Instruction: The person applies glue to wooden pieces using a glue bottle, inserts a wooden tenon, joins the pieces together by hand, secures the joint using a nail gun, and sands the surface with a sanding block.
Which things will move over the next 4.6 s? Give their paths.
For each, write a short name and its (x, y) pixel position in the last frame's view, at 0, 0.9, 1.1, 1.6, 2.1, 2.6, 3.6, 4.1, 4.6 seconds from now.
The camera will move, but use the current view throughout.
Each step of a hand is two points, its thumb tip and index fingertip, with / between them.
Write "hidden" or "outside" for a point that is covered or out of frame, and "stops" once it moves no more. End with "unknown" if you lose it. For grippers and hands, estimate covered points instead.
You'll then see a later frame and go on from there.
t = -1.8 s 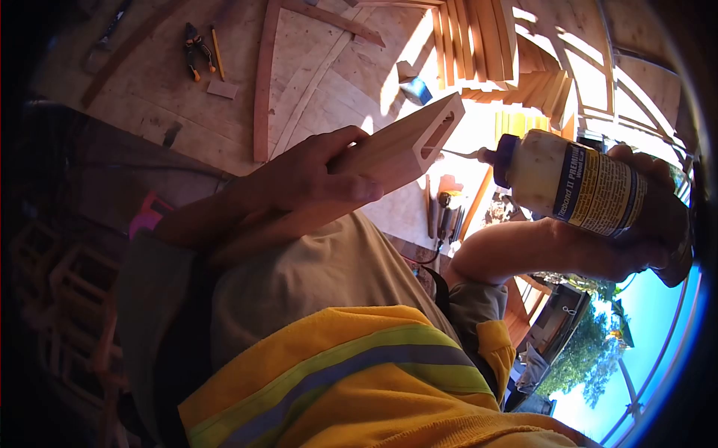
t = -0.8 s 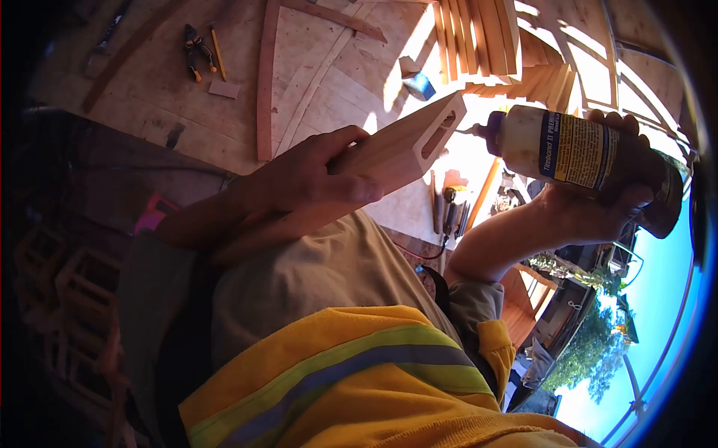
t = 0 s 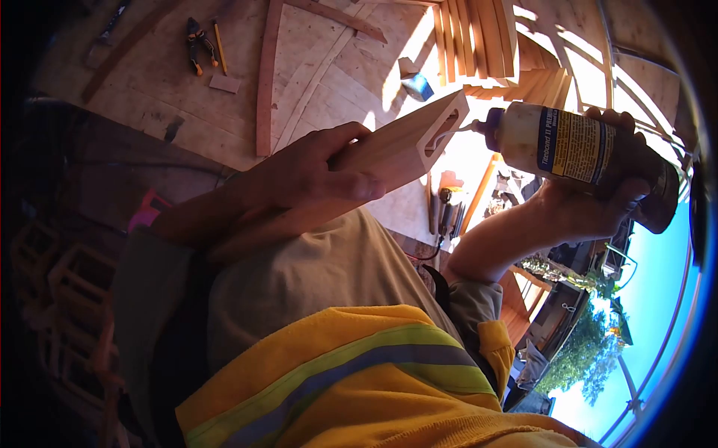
wood glue bottle with blue cap: (578, 149) (569, 165) (568, 155) (569, 127) (577, 129) (585, 148) (566, 120) (565, 145) (556, 137)
right hand: (643, 206)/(636, 135) (643, 247)/(641, 148) (644, 231)/(635, 135) (632, 157)/(619, 109) (644, 168)/(632, 114) (654, 219)/(647, 134) (632, 150)/(614, 96) (643, 207)/(632, 127) (647, 200)/(632, 114)

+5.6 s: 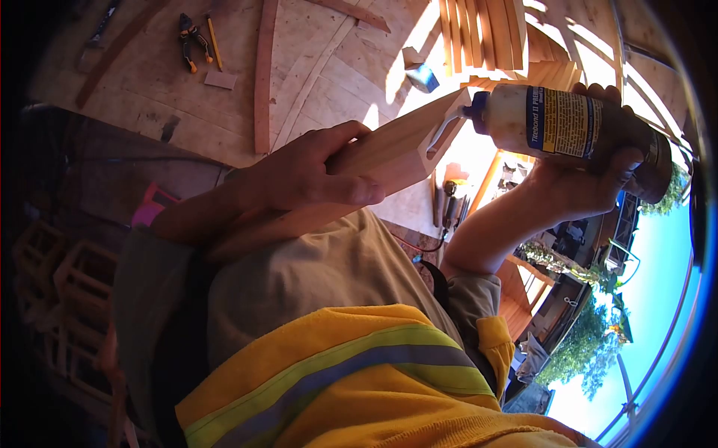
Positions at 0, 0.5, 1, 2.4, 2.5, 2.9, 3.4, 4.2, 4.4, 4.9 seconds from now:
wood glue bottle with blue cap: (567, 125) (568, 118) (567, 111) (575, 150) (576, 153) (579, 164) (577, 186) (564, 196) (561, 183) (564, 160)
left hand: (367, 195)/(374, 151) (368, 197)/(376, 150) (369, 196)/(377, 148) (381, 200)/(377, 157) (382, 198)/(379, 156) (382, 196)/(378, 151) (382, 194)/(379, 153) (384, 197)/(378, 155) (383, 203)/(378, 159) unknown
right hand: (639, 173)/(624, 100) (632, 163)/(621, 107) (627, 137)/(615, 94) (632, 196)/(622, 131) (635, 204)/(628, 140) (639, 224)/(631, 147) (637, 264)/(638, 163) (639, 277)/(635, 169) (642, 259)/(634, 158) (645, 233)/(633, 145)

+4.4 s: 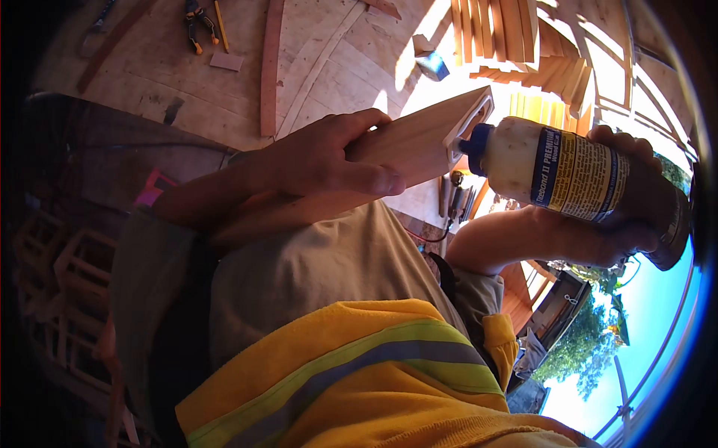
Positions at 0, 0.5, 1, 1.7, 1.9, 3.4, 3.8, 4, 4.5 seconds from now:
wood glue bottle with blue cap: (578, 177) (581, 154) (591, 140) (583, 133) (585, 136) (444, 187) stops
curved wooden piece with mortise slot: (362, 172) (363, 172) (363, 171) (353, 157) (342, 150) (330, 74) (330, 25) (337, 36) (335, 38)
right hand: (653, 261)/(651, 158) (656, 234)/(649, 146) (652, 200)/(645, 128) (624, 148)/(617, 117) (621, 148)/(616, 122) (459, 178)/(455, 168) (458, 181)/(452, 170) (460, 181)/(452, 168) (453, 178)/(448, 170)

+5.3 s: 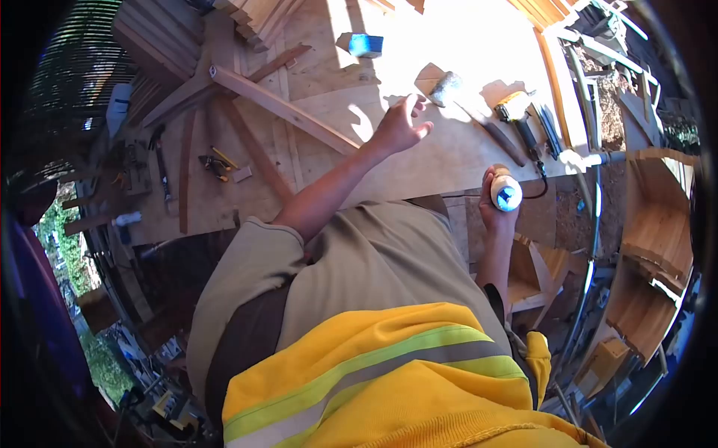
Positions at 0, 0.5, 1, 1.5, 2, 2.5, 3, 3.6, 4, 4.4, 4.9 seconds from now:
wood glue bottle with blue cap: (505, 192) (513, 160) (542, 220) (521, 278) (607, 245) (626, 120) (64, 217) (52, 241) (38, 256) (126, 149) (228, 230)
curved wooden piece with mortise slot: (560, 90) (560, 90) (560, 90) (573, 97) (621, 38) (329, 235) (238, 275) (226, 274) (224, 272) (191, 294) (187, 293)
left hand: (432, 125)/(425, 101) (474, 388)/(564, 373) (623, 202)/(652, 183) (568, 133)/(594, 144) unknown
right hand: (512, 178)/(499, 169) (519, 148)/(504, 144) (550, 210)/(542, 201) (529, 279)/(529, 271) (619, 248)/(619, 236) (669, 147)/(648, 79) unknown

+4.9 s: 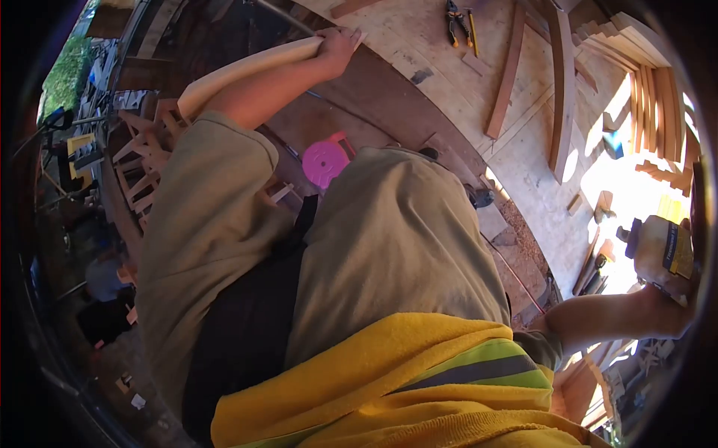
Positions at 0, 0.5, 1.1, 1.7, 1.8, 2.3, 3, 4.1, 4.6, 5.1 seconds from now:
wood glue bottle with blue cap: (664, 253) (666, 268) (688, 178) (683, 166) (677, 158) (686, 173) hidden (691, 176) hidden hidden
curved wooden piece with mortise slot: (256, 64) (322, 95) (447, 173) (459, 180) (463, 177) (465, 172) (485, 170) stops
left hand: (330, 63)/(359, 24) (371, 89)/(364, 34) (455, 188)/(533, 124) (476, 185)/(539, 141) (480, 183)/(540, 144) (490, 175)/(543, 136) (516, 179)/(568, 117) (509, 173)/(566, 112) (512, 173)/(567, 115) (517, 178)/(569, 120)

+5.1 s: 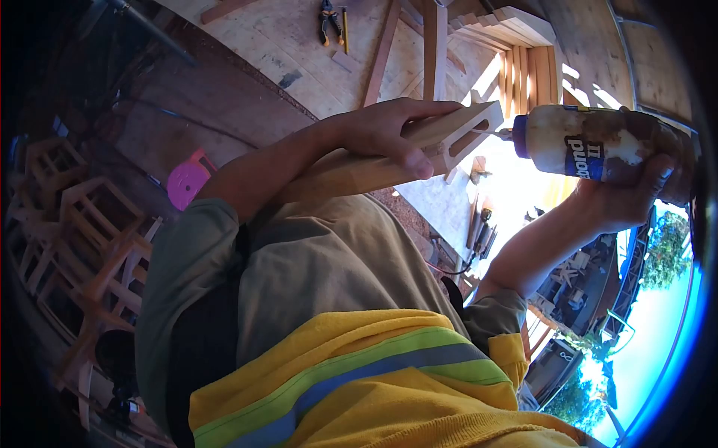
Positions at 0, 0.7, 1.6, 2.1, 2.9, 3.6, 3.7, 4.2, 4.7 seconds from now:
wood glue bottle with blue cap: (600, 146) (605, 142) (607, 146) (606, 147) (608, 155) (606, 157) (606, 158) (607, 165) (606, 169)
right hand: (659, 163)/(659, 133) (661, 159)/(662, 135) (665, 164)/(667, 141) (664, 165)/(666, 142) (664, 176)/(671, 153) (670, 183)/(675, 157) (670, 185)/(674, 160) (673, 192)/(674, 167) (672, 198)/(675, 172)

